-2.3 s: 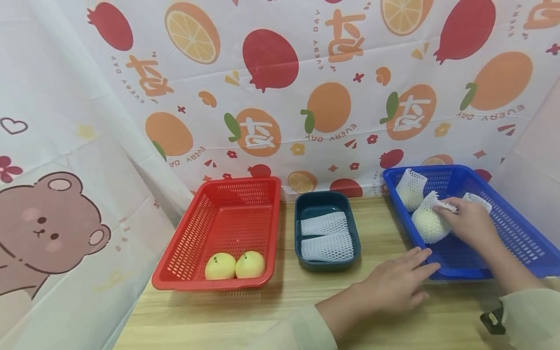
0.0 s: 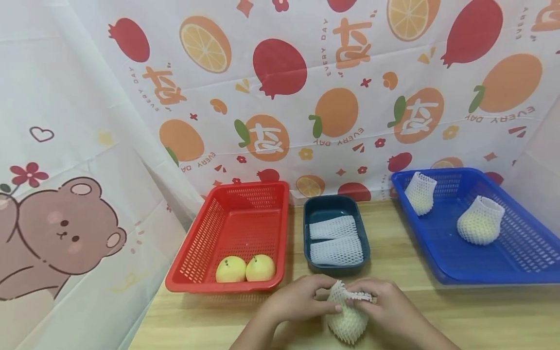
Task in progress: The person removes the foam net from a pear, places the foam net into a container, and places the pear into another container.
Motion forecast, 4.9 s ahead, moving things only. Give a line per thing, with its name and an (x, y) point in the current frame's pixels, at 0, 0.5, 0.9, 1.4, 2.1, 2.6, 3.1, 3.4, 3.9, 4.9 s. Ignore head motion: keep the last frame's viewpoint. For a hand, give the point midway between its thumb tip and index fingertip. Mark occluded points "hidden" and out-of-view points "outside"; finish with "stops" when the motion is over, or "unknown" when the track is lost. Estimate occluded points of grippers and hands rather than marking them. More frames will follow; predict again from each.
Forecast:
white foam net: (347, 312) (345, 313) (346, 315) (346, 316) (345, 315) (346, 313) (348, 310) (349, 307) (350, 299) (351, 293)
left hand: (330, 301) (325, 306) (321, 307) (326, 305) (329, 301) (331, 299) (332, 300) (330, 298) (327, 295) (350, 292)

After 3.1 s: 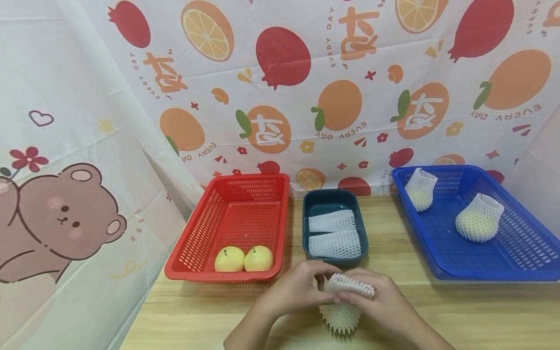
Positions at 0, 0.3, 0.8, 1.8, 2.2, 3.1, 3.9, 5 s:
white foam net: (344, 301) (345, 298) (346, 291) (347, 285) (341, 279) (329, 270) (327, 260) (329, 236)
left hand: (329, 291) (327, 289) (324, 286) (347, 284) (337, 279) (317, 259) (306, 248) (301, 241)

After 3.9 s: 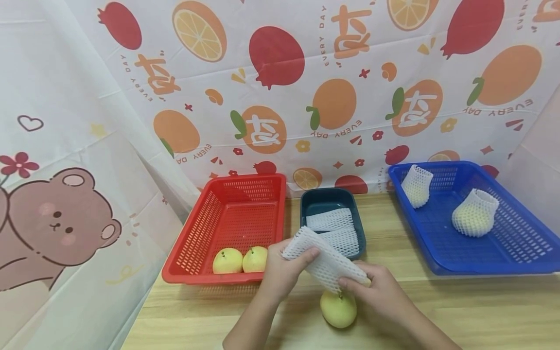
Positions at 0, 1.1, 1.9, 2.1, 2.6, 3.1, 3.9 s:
white foam net: (325, 260) (326, 235) (332, 205) (334, 201) (334, 200) (328, 202) (326, 208)
left hand: (304, 247) (299, 241) (298, 225) (300, 222) (312, 224) (321, 224) (321, 223)
right hand: (324, 278) (336, 225) (340, 197) (342, 195) (339, 194) (330, 196) (329, 198)

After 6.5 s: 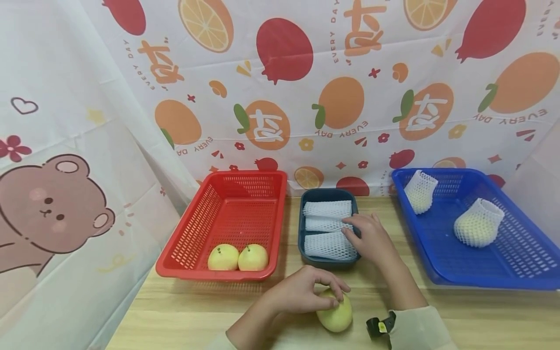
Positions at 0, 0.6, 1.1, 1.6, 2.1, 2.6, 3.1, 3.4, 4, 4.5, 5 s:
yellow pear: (335, 311) (333, 303) (323, 280) (316, 264) (313, 262) (311, 250) (310, 247) (302, 241) (275, 230) (248, 227) (208, 223)
left hand: (326, 305) (323, 291) (311, 266) (300, 249) (297, 246) (297, 233) (299, 236) (292, 230) (265, 221) (236, 217) (196, 214)
right hand: (328, 226) (324, 227) (313, 234) (302, 249) (293, 260) (290, 252) (290, 247) (286, 240) (258, 229) (245, 236) (245, 246)

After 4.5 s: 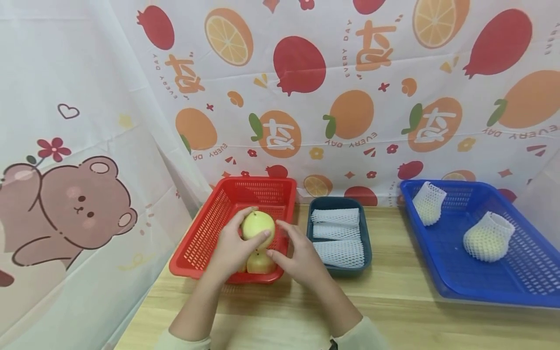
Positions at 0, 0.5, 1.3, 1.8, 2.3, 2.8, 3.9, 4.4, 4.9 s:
yellow pear: (259, 229) (220, 225) (221, 236) (223, 240) (222, 241) (216, 244) stops
left hand: (248, 220) (209, 215) (212, 229) (212, 237) (212, 229) (248, 231) (323, 269) stops
right hand: (256, 238) (255, 248) (255, 250) unknown

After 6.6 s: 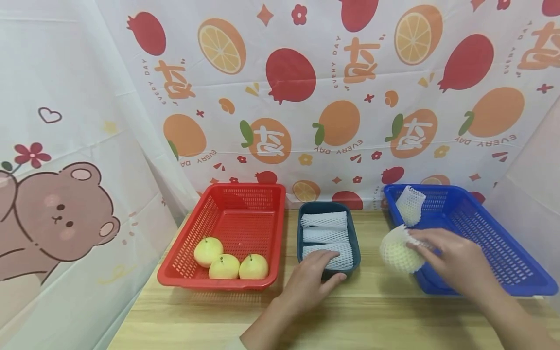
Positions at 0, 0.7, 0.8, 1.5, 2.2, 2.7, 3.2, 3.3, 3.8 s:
yellow pear: (402, 254) (350, 306) (347, 308) (336, 313) stops
white foam net: (403, 249) (351, 300) (347, 302) (337, 307) (338, 308) (339, 307) (341, 306) stops
left hand: (330, 266) (334, 287) (332, 289) (318, 299) (320, 299) (326, 299) stops
right hand: (397, 244) (338, 291) (333, 293) (319, 299) (325, 299) (325, 298) (322, 296) stops

